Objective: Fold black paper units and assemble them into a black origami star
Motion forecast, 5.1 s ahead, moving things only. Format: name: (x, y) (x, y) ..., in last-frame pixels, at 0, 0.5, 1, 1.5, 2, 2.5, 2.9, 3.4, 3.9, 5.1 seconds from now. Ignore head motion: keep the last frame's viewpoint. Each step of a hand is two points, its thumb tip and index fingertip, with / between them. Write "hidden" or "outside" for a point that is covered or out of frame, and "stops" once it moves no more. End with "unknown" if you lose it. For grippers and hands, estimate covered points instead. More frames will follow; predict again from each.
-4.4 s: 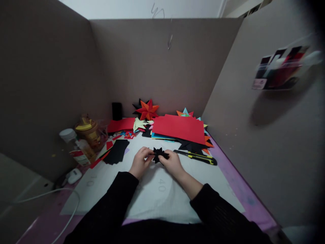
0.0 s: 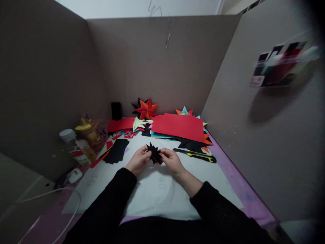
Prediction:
black origami star: (154, 153) (154, 155) (154, 156) (153, 163) (153, 164) (153, 154) (155, 156) (157, 156) (156, 156) (171, 144)
left hand: (153, 152)/(153, 150) (153, 153)/(153, 151) (154, 153)/(150, 151) (150, 160)/(148, 160) (151, 161)/(148, 161) (151, 152)/(148, 151) (155, 154)/(153, 153) (156, 155)/(154, 151) (156, 156)/(152, 155) (137, 142)/(137, 144)
right hand: (159, 154)/(156, 154) (159, 155)/(156, 156) (158, 157)/(158, 157) (159, 163)/(158, 161) (159, 166)/(158, 164) (162, 152)/(156, 159) (156, 156)/(158, 159) (157, 157)/(162, 160) (157, 156)/(160, 160) (172, 143)/(174, 146)

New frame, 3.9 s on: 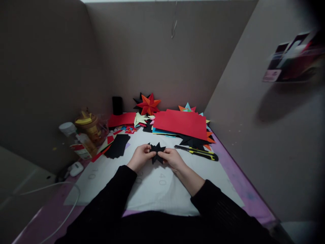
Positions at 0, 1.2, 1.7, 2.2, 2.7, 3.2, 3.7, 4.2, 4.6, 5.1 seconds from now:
black origami star: (157, 152) (173, 140) (167, 143) (166, 143) (167, 144) (167, 144) (159, 158) (156, 160) stops
folded black paper unit: hidden (146, 148) (146, 148) (151, 146) (153, 145) (153, 143) (149, 143) (154, 142) (153, 141) (154, 144)
left hand: (158, 153)/(153, 151) (138, 137)/(138, 140) (146, 148)/(144, 147) (149, 145)/(151, 142) (152, 146)/(151, 144) (151, 145)/(152, 139) (147, 141)/(146, 143) (151, 146)/(152, 141) (150, 147)/(152, 141) (152, 151)/(155, 144)
right hand: (158, 153)/(161, 157) (174, 140)/(176, 143) (169, 142)/(170, 144) (168, 143)/(168, 144) (168, 143)/(168, 144) (169, 144)/(167, 142) (161, 158)/(161, 156) (159, 161)/(157, 160) stops

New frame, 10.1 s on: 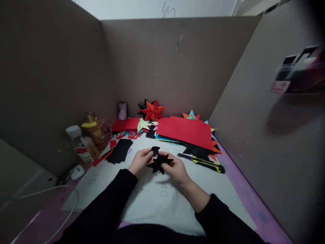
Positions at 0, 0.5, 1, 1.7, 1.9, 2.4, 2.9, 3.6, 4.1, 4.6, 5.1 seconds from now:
black origami star: (159, 163) (159, 166) (158, 169) (159, 167) (158, 165) (158, 165) (164, 157) (166, 155) (165, 157) stops
folded black paper unit: (155, 151) (156, 153) (156, 155) (156, 153) (155, 155) (154, 154) (146, 146) (157, 154) (157, 155) (156, 156) hidden
left hand: (156, 152)/(158, 151) (153, 150)/(158, 150) (155, 152)/(159, 151) (154, 150)/(155, 153) (155, 151)/(152, 152) (153, 153)/(150, 147) (145, 144)/(140, 142) (160, 156)/(155, 154) (161, 156)/(155, 153) (159, 157)/(155, 156) (160, 156)/(156, 159)
right hand: (162, 164)/(159, 157) (163, 167)/(161, 164) (162, 171)/(160, 171) (163, 168)/(162, 167) (162, 167)/(161, 166) (162, 166)/(159, 165) (166, 157)/(166, 156) (169, 154)/(169, 155) (167, 157)/(166, 156) (165, 159)/(164, 160) (165, 158)/(165, 160)

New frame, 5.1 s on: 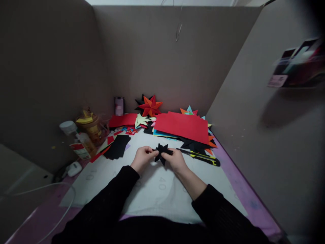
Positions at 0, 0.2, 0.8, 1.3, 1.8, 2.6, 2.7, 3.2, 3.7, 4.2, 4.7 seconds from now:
left hand: (158, 151)/(153, 154) (158, 151)/(155, 152) (156, 152)/(156, 148) (157, 153)/(157, 150) (159, 154)/(154, 148) (158, 152)/(158, 153) (157, 151)/(157, 154) (155, 151)/(154, 152) (155, 150)/(158, 150) (157, 153)/(156, 153) (157, 151)/(155, 156)

